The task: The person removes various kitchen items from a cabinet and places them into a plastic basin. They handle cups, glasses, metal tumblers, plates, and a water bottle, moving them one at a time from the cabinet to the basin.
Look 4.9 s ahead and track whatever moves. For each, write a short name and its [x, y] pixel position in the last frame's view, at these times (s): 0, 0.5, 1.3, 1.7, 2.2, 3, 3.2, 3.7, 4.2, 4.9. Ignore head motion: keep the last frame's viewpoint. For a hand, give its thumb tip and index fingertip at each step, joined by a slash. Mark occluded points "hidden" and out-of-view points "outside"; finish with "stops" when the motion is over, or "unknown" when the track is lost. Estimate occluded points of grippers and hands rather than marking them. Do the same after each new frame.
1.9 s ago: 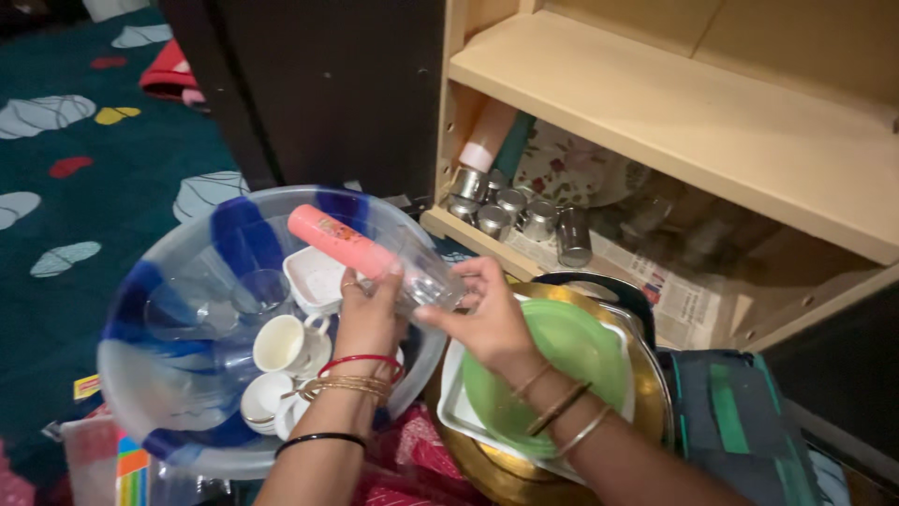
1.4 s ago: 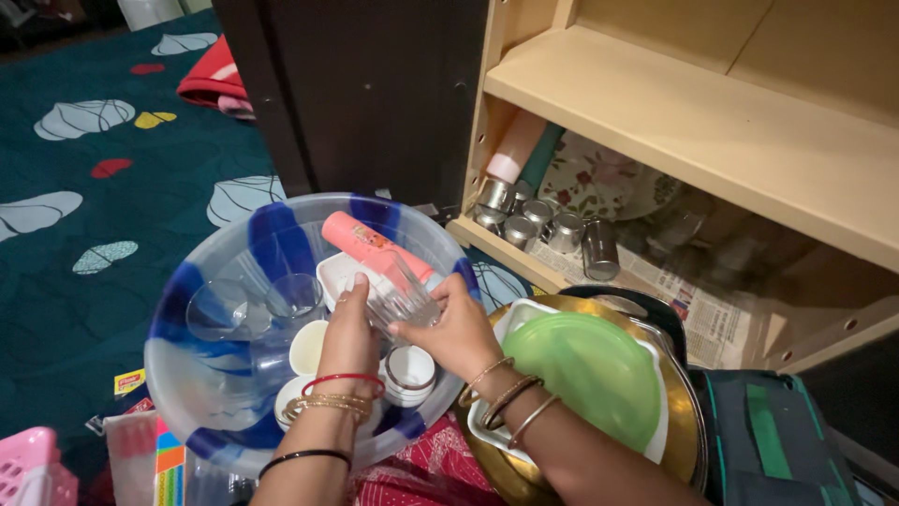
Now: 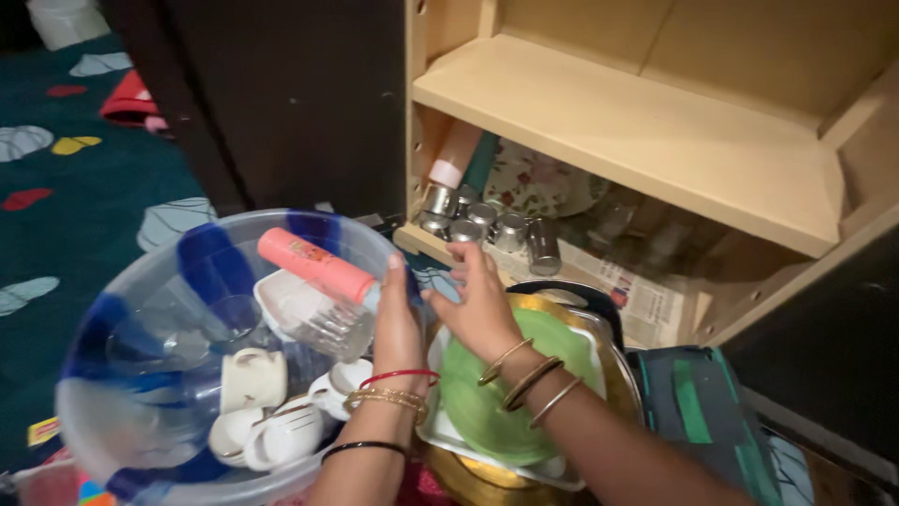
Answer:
clear drinking glass: [612, 218] [612, 218] [612, 218] [612, 218] [614, 240] [623, 268] [626, 276] [527, 244] [351, 294] [203, 286]
left hand: [393, 266]/[412, 252] [462, 249]/[484, 248] [466, 251]/[499, 252] [466, 252]/[503, 253] [463, 253]/[501, 252] [465, 257]/[502, 256] [463, 259]/[500, 258] [451, 266]/[467, 260] [341, 269]/[316, 274] [236, 300]/[202, 297]
right hand: [426, 296]/[450, 248] [554, 262]/[574, 234] [619, 248]/[625, 211] [610, 238]/[612, 231] [610, 268]/[627, 249] [621, 288]/[649, 276] [627, 288]/[660, 283] [533, 261]/[550, 229] [359, 349]/[369, 263] [370, 333]/[360, 289]

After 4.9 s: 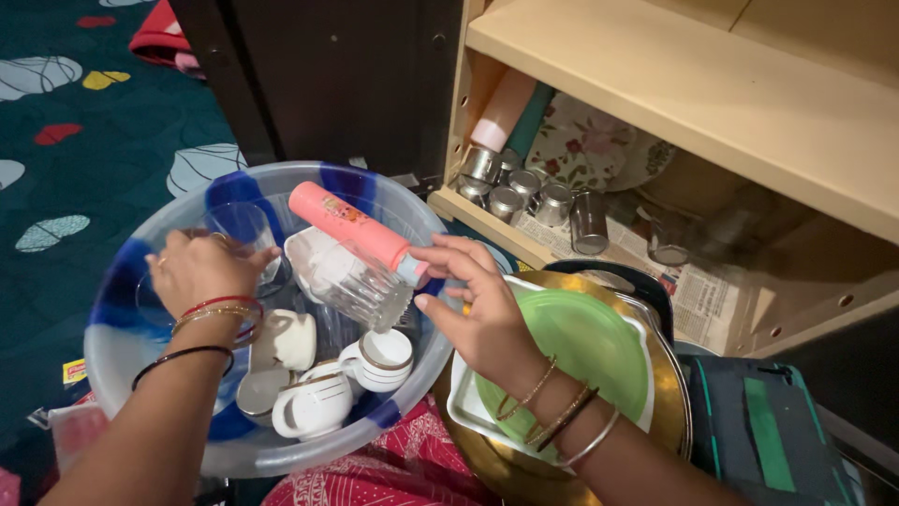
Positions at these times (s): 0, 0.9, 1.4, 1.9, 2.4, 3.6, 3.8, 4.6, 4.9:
clear drinking glass: [242, 239] [260, 258] stops
clear glass mug: [669, 236] [669, 236] [669, 236] [669, 236] [674, 242] [684, 262] [682, 252] [563, 279] [445, 294]
left hand: [275, 256]/[240, 250] [287, 269]/[249, 266] [473, 225]/[442, 194] [596, 254]/[579, 228] [622, 256]/[600, 236] [657, 276]/[624, 251] [670, 280]/[636, 252] [530, 264]/[532, 273] [417, 262]/[424, 269]
right hand: [422, 305]/[414, 256] [451, 301]/[443, 258] [519, 273]/[520, 237] [600, 256]/[602, 232] [656, 252]/[672, 265] [705, 261]/[698, 277] [699, 266]/[693, 278] [584, 313]/[577, 294] [482, 337]/[475, 296]

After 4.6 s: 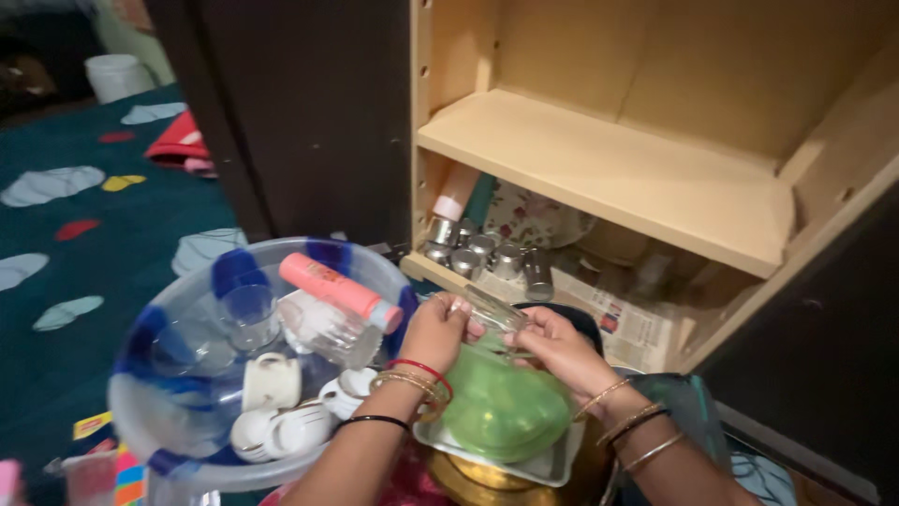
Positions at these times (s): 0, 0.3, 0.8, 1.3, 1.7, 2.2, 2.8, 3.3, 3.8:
clear glass mug: [492, 312] [394, 328] [228, 392] [213, 413] [216, 415] [209, 420] [201, 425] stops
left hand: [467, 302]/[471, 310] [372, 304]/[379, 310] [216, 345]/[214, 347] [190, 377]/[190, 378] [201, 378]/[189, 363] [232, 366]/[205, 342] [313, 288]/[328, 292] [410, 288]/[434, 292] [456, 281]/[480, 285]
right hand: [511, 338]/[508, 325] [426, 361]/[423, 331] [375, 377]/[367, 354] [376, 382]/[369, 362] [358, 387]/[350, 366] [339, 389]/[332, 361] [397, 344]/[393, 316] [483, 319]/[475, 301] [545, 305]/[535, 291]

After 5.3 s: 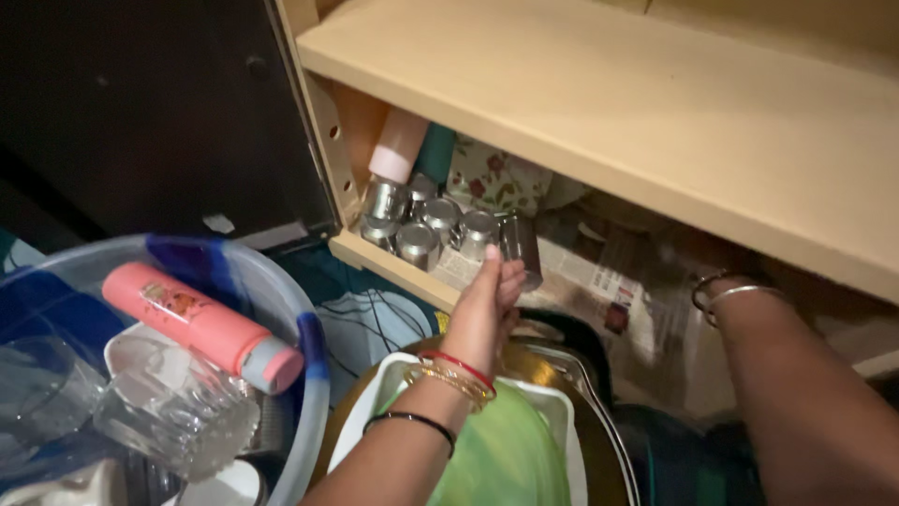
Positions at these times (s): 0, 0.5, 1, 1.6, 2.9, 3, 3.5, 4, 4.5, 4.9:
clear glass cup: hidden [666, 265] [623, 264] [596, 305] outside outside outside outside stops
left hand: [488, 249]/[520, 262] [494, 253]/[529, 267] [495, 257]/[532, 270] [467, 280]/[506, 288] outside outside outside [77, 402]/outside [472, 350]/[444, 308] [526, 335]/[502, 302]
right hand: [662, 218]/[681, 181] [651, 239]/[670, 203] [630, 307]/[605, 267] [607, 323]/[596, 281] outside/[165, 493] outside/[167, 495] outside/[229, 481] [396, 440]/[393, 386] [548, 316]/[568, 273] [616, 294]/[637, 256]

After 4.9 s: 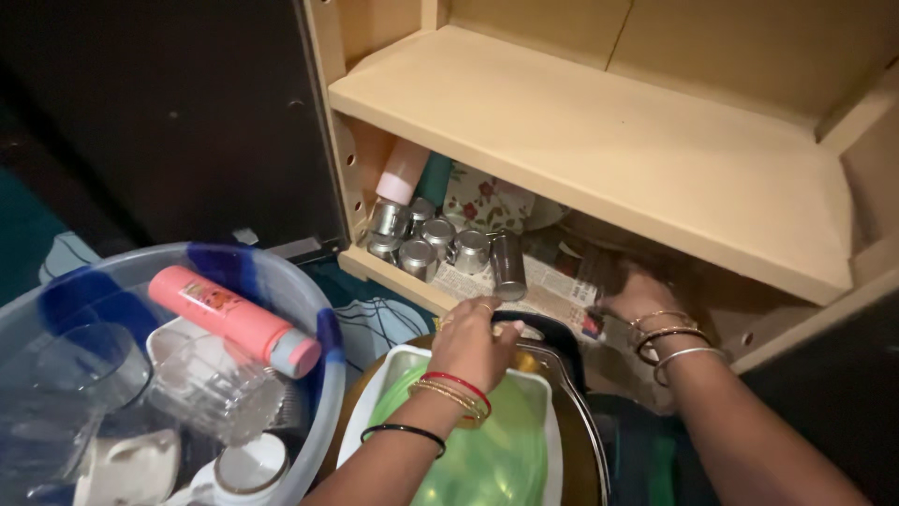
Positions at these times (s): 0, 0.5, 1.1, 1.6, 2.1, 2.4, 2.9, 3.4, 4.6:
patterned clear glass mug: [612, 281] [619, 281] [594, 272] [481, 320] [256, 424] [142, 461] [62, 470] [66, 477] [55, 496]
left hand: [518, 326]/[497, 300] [534, 314]/[515, 294] [535, 296]/[515, 279] [464, 329]/[431, 301] [287, 435]/[240, 374] [181, 455]/[123, 390] [89, 501]/outside outside [361, 391]/[333, 348]
right hand: [597, 300]/[615, 267] [606, 292]/[615, 266] [584, 295]/[608, 256] [479, 376]/[506, 275] outside/[257, 395] outside/[152, 420] outside/[88, 479] outside/[133, 481] [375, 454]/[376, 385]

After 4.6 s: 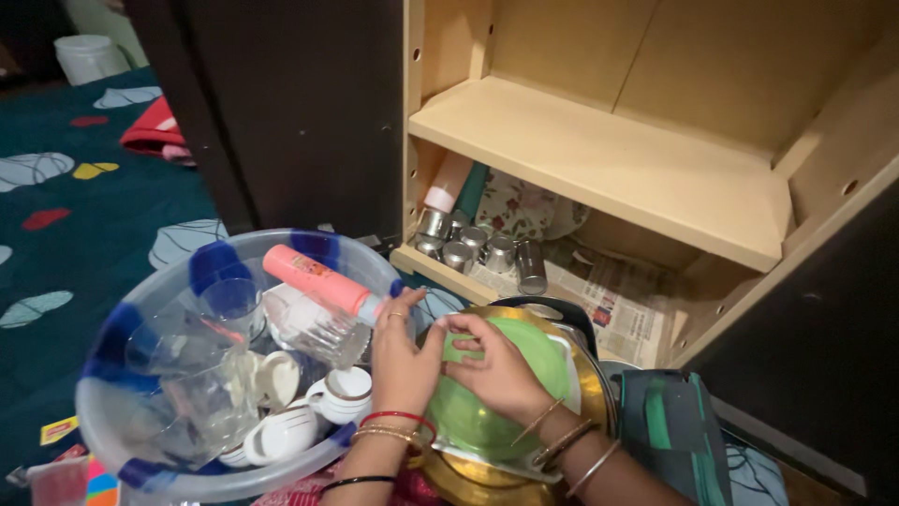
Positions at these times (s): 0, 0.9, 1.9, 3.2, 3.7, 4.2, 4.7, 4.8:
steel hand grinder with crank: [530, 266] [530, 266] [533, 261] [589, 287] [603, 344] [548, 376] [439, 391] [381, 392]
left hand: [438, 320]/[419, 290] [412, 295]/[437, 286] [420, 303]/[450, 292] [408, 306]/[440, 293] [491, 334]/[501, 326] [541, 348]/[522, 345] [456, 363]/[416, 330] [408, 369]/[385, 345]
right hand: [444, 370]/[444, 324] [477, 304]/[478, 280] [517, 294]/[519, 277] [626, 276]/[622, 271] [629, 367]/[637, 345] [563, 446]/[580, 403] [537, 461]/[539, 407] [519, 460]/[511, 416]

